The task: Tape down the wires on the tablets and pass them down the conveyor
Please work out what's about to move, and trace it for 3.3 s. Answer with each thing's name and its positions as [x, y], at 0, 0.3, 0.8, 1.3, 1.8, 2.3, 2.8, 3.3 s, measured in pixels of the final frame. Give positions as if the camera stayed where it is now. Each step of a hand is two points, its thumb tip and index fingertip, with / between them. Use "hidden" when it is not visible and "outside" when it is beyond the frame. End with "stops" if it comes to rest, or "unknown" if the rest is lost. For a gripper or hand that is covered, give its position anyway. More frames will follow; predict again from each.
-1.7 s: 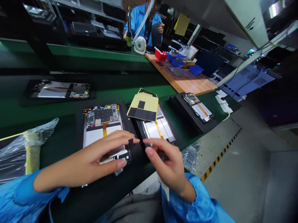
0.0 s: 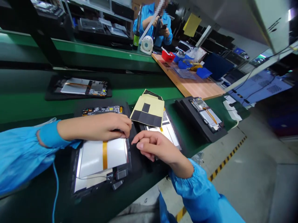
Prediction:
left hand: [127, 134]/[124, 143] [125, 133]/[124, 142] [119, 130]/[120, 141] [117, 134]/[120, 141] [126, 126]/[119, 132] [125, 127]/[120, 131] [125, 126]/[120, 130] [126, 123]/[120, 128]
right hand: [133, 145]/[133, 146] [129, 141]/[128, 145] [127, 139]/[123, 142] [126, 141]/[123, 141] [123, 144]/[122, 143] [119, 143]/[123, 138] [117, 158]/[123, 140] [120, 159]/[123, 153]

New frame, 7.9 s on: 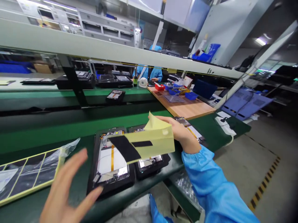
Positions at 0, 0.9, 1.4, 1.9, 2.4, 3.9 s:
yellow backing sheet with black tape: [147, 140] [143, 162] [145, 154] [142, 153] [142, 150] hidden
large black tape patch: [125, 147] [129, 188] [131, 187] [128, 184] hidden hidden
left hand: [103, 182]/[90, 155] [125, 174]/[131, 168] [128, 176]/[134, 171] [126, 168]/[131, 167] [130, 159]/[131, 150] unknown
right hand: [152, 133]/[146, 119] [129, 168]/[125, 165] [134, 169]/[127, 169] [134, 171]/[130, 175] [136, 182]/[131, 187] [119, 157]/[120, 162]

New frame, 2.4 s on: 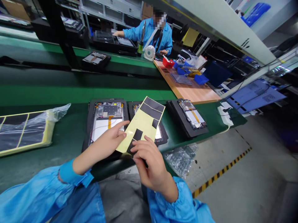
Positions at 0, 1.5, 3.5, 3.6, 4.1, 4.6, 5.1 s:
yellow backing sheet with black tape: [142, 126] hidden [155, 121] stops
large black tape patch: hidden hidden hidden [54, 183] [73, 200] [100, 171] [100, 169]
small black tape strip: hidden hidden hidden [103, 121] [119, 124] [131, 127] [130, 128]
small wired speaker module: [92, 146] [92, 146] [92, 146] [92, 146] [109, 156] [122, 145] [123, 146]
right hand: [137, 157]/[131, 161] [120, 130]/[121, 136] [113, 138]/[111, 115] [102, 144]/[99, 121] [115, 155]/[124, 133] [122, 146]/[129, 128] [125, 144]/[128, 128]

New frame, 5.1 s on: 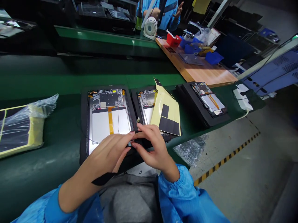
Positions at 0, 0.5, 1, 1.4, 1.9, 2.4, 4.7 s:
large black tape patch: [104, 179] [83, 178] [69, 177] [71, 179] [70, 174] [60, 169] hidden
small black tape strip: hidden [129, 135] [127, 136] [125, 137] [123, 139] [119, 136] [124, 140]
small black tape strip: [138, 120] [155, 108] [119, 122] [118, 121] [116, 124] [119, 120] hidden
small wired speaker module: [130, 144] [124, 145] [119, 147] [120, 145] [120, 145] [118, 144] [125, 146]
left hand: [126, 146]/[136, 132] [111, 148]/[128, 141] [103, 150]/[116, 141] [103, 150]/[118, 141] [101, 147]/[120, 142] [99, 148]/[117, 141] [97, 155]/[115, 144]
right hand: [134, 142]/[135, 121] [144, 132]/[152, 111] [123, 143]/[113, 124] [125, 142]/[110, 124] [123, 143]/[107, 126] [124, 143]/[112, 121] [147, 148]/[127, 139]

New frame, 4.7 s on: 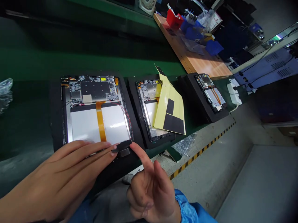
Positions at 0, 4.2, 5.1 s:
right hand: [153, 155]/[125, 141] [126, 170]/[128, 139] [151, 180]/[130, 202]

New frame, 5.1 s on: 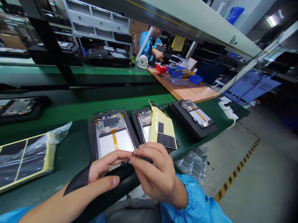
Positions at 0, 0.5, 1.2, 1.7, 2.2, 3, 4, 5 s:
large black tape patch: [78, 180] [98, 153] [114, 131] [113, 131] [112, 125] [110, 133] [117, 129] [118, 130]
small black tape strip: [133, 153] [139, 157] hidden hidden [135, 131] hidden [127, 131] [129, 133]
right hand: [137, 161]/[127, 161] [140, 169]/[139, 173] [137, 134]/[136, 138] [138, 136]/[136, 131] [137, 139]/[136, 131] [131, 159]/[130, 137] [123, 133]/[130, 134] [124, 134]/[130, 134]

